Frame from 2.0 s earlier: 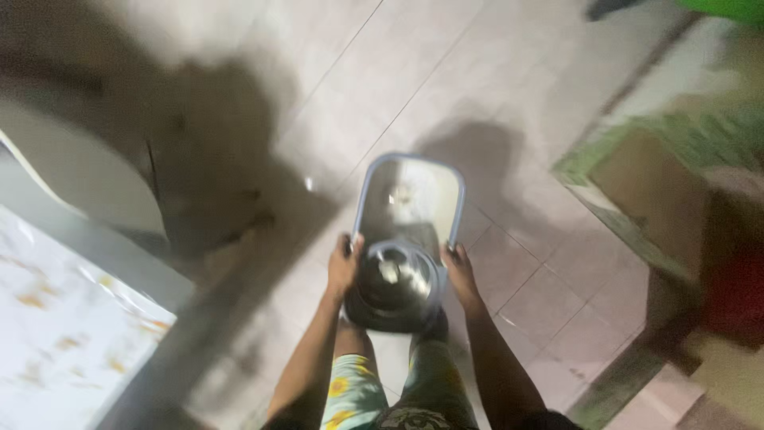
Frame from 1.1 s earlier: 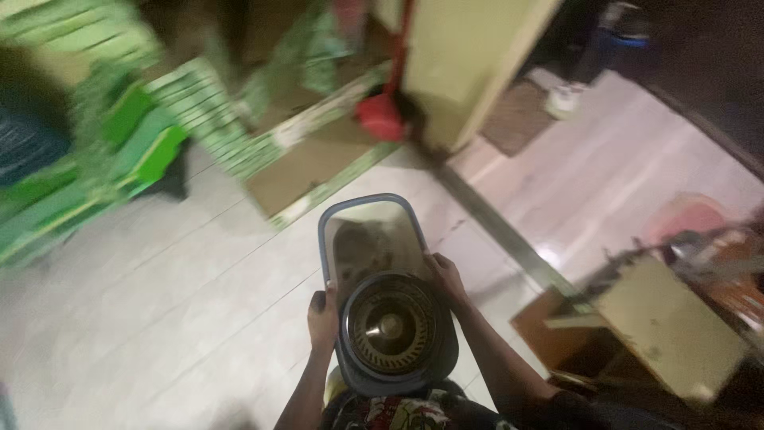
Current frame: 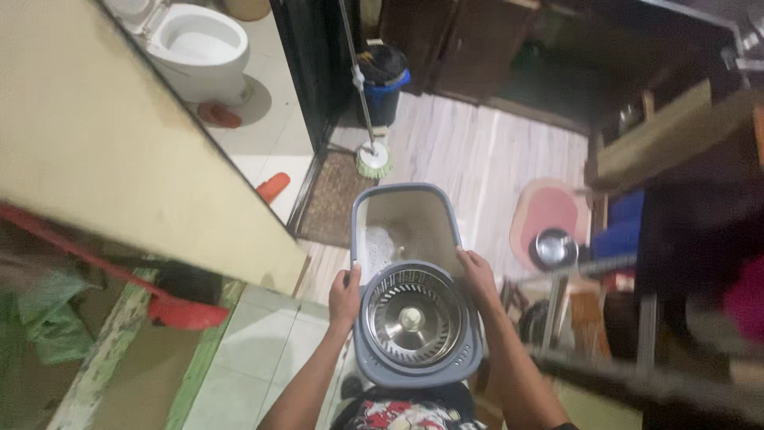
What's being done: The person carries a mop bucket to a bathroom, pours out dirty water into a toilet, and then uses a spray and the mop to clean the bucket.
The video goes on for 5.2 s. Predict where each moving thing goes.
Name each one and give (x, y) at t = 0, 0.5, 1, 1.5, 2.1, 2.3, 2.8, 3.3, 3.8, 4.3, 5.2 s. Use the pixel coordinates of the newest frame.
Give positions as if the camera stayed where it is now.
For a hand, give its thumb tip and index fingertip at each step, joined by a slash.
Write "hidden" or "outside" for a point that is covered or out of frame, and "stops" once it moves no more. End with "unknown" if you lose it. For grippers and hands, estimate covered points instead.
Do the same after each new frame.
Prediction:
grey and cream spin mop bucket: (412, 277) (400, 160) (302, 98) (226, 57) (179, 19) (181, 10) (199, 11) (193, 15) (183, 19) (189, 22) (194, 8)
left hand: (355, 270)/(356, 285) (345, 167)/(347, 184) (256, 120)/(267, 141) (184, 89)/(201, 112) (135, 22)/(143, 44) (138, 9)/(146, 28) (174, 25)/(181, 42) (171, 29)/(185, 46) (167, 43)/(180, 56) (171, 49)/(179, 68) (177, 54)/(190, 72)
right hand: (460, 254)/(457, 264) (437, 127)/(435, 142) (332, 68)/(337, 83) (238, 22)/(250, 41) (230, 10)/(236, 29) (235, 8)/(242, 25) outside/(244, 10) (231, 11)/(239, 27) (220, 13)/(231, 29) (219, 17)/(225, 28) outside/(204, 1)

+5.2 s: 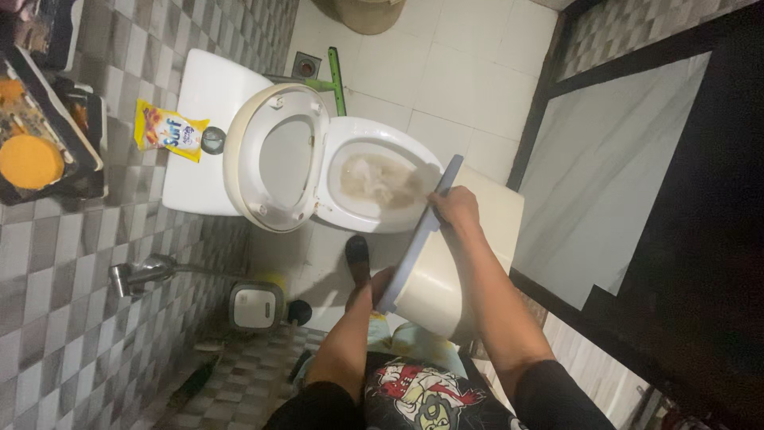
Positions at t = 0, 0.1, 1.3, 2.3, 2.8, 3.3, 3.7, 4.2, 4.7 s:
grey and cream spin mop bucket: (451, 251) (448, 247) (415, 186) (417, 191) stops
spin mop with long metal handle: hidden hidden hidden hidden (726, 338) (741, 322) (727, 351) outside outside
left hand: (390, 261)/(398, 268) (387, 257)/(395, 265) (372, 223)/(363, 201) (614, 390)/(630, 382) (645, 344)/(650, 315) (663, 311)/(651, 290) (657, 311)/(652, 289) (638, 388)/(651, 380) outside
right hand: (429, 196)/(443, 209) (438, 198)/(453, 211) (457, 245)/(477, 236) (669, 335)/(678, 330) (672, 293)/(696, 280) (681, 262)/(732, 240) (666, 309)/(686, 295) (693, 423)/(727, 409) outside

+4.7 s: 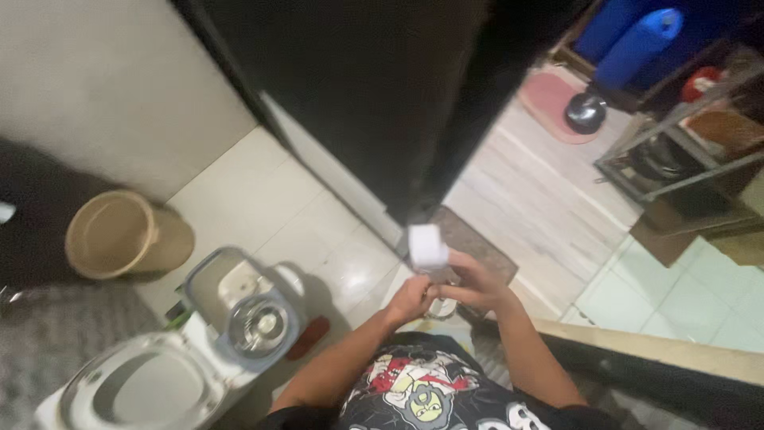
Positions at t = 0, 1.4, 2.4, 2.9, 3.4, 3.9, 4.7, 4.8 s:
spin mop with long metal handle: (434, 282) (202, 287) (187, 336) (151, 352) (173, 350) (154, 349) (127, 368) (132, 373)
left hand: (436, 289)/(443, 279) (266, 370)/(250, 351) (163, 346)/(149, 333) (204, 341)/(189, 327) (206, 343)/(208, 329) (205, 339)/(189, 329) (241, 355)/(231, 340) (232, 379)/(206, 376)
right hand: (431, 296)/(420, 265) (132, 337)/(133, 325) (209, 330)/(192, 320) (64, 350)/(77, 344) (80, 382)/(98, 375) (50, 361)/(69, 347) (97, 353)/(108, 347) (105, 354)/(113, 350)

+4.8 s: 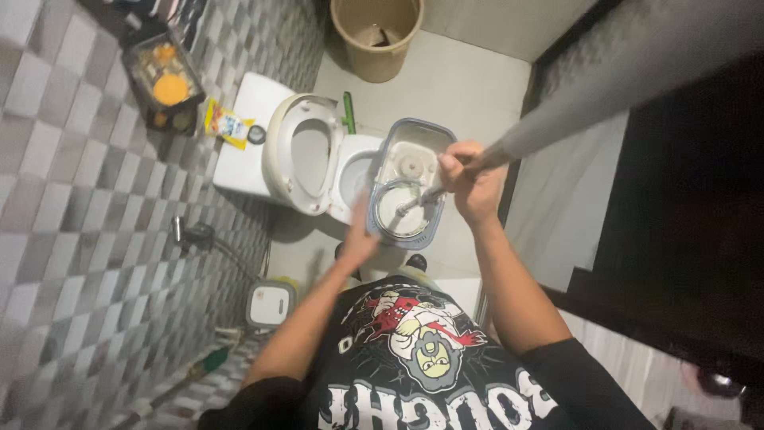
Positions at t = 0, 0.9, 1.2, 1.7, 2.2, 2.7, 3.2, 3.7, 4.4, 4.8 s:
spin mop with long metal handle: (437, 191) (398, 188) (408, 186) (444, 197) (460, 201) (437, 211) (461, 206) (442, 217) (464, 219) (454, 212)
chrome bidet sprayer: (189, 233) (173, 224) (193, 219) (389, 225) (381, 222) (382, 220) (384, 225) (386, 225) (393, 224) (391, 220)
left hand: (371, 222)/(361, 198) (201, 220)/(196, 222) (229, 222)/(209, 217) (392, 235)/(391, 226) (383, 232)/(378, 222) (379, 233)/(378, 228) (382, 235)/(381, 229) (383, 236)/(383, 231) (389, 234)/(387, 226) (388, 231)/(385, 223)
right hand: (447, 160)/(448, 162) (405, 158)/(410, 158) (422, 154)/(424, 151) (488, 180)/(481, 170) (497, 178)/(492, 186) (428, 202)/(429, 205) (491, 181)/(487, 182) (439, 209)/(439, 208) (486, 220)/(480, 213) (452, 211)/(449, 207)

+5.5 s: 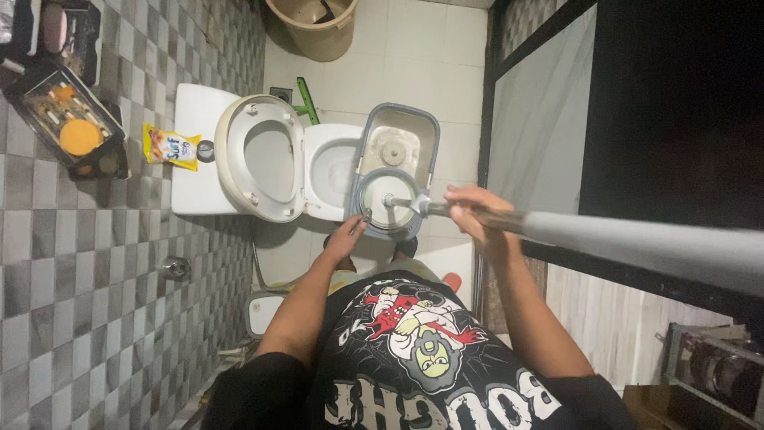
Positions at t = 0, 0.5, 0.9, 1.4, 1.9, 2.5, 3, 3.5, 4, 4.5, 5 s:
spin mop with long metal handle: (434, 208) (422, 208) (416, 211) (431, 206) (423, 231) (445, 199) (414, 212) (434, 200) (416, 224) (412, 225) (416, 219)
chrome bidet sprayer: (364, 217) (365, 218) (369, 220) (368, 222) (370, 219) (370, 217) (367, 224) (365, 221) (369, 214) (372, 201) (380, 205)
left hand: (365, 224)/(362, 216) (366, 225)/(362, 216) (368, 228)/(364, 219) (367, 231)/(363, 221) (368, 229)/(366, 219) (368, 224)/(365, 214) (367, 231)/(364, 220) (366, 229)/(362, 218) (367, 225)/(364, 212) (372, 210)/(367, 197) (378, 215)/(373, 201)
right hand: (454, 213)/(450, 199) (437, 209)/(434, 209) (412, 212)/(411, 205) (447, 211)/(446, 207) (418, 235)/(416, 230) (471, 199)/(467, 194) (404, 207)/(402, 205) (446, 190)/(443, 184) (408, 222)/(406, 220) (400, 225)/(399, 220) (410, 218)/(407, 214)

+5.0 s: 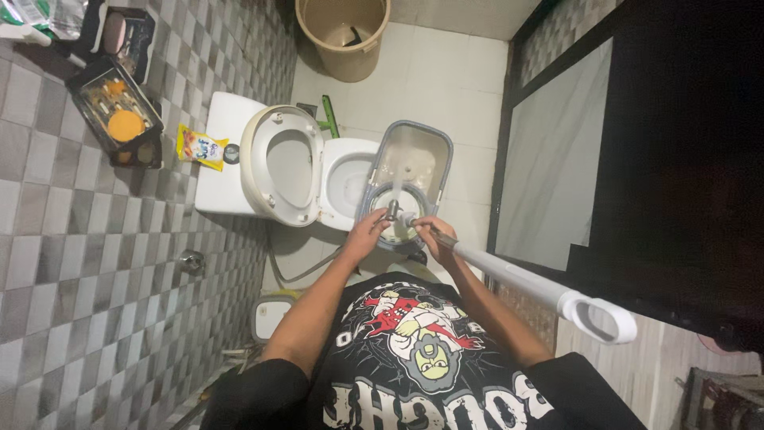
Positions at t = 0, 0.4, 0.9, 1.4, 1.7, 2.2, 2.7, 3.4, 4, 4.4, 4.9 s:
grey and cream spin mop bucket: (405, 184) (405, 184) (405, 184) (405, 184) (405, 184) (405, 184) (405, 184) (410, 185) (418, 196) (425, 219) (422, 210)
spin mop with long metal handle: (425, 229) (427, 231) (428, 228) (412, 222) (394, 222) (387, 213) (387, 213) (437, 221) (451, 225) (468, 230) (457, 201)
chrome bidet sprayer: (390, 213) (391, 218) (379, 221) (317, 249) (232, 272) (164, 276) (176, 264) (177, 257) stops
left hand: (388, 223)/(385, 210) (387, 227)/(388, 216) (377, 227)/(374, 215) (329, 247)/(319, 242) (257, 263)/(249, 268) (191, 264)/(182, 268) (199, 255)/(186, 260) (371, 228)/(351, 212) (395, 236)/(382, 233) (410, 258)/(406, 262) (417, 242)/(422, 245)
right hand: (418, 228)/(416, 224) (420, 230)/(418, 226) (421, 229)/(419, 225) (398, 219)/(397, 214) (377, 222)/(375, 216) (373, 215)/(373, 209) (372, 214)/(374, 207) (431, 215)/(430, 217) (448, 219)/(443, 224) (458, 219)/(462, 232) (454, 185)/(458, 198)

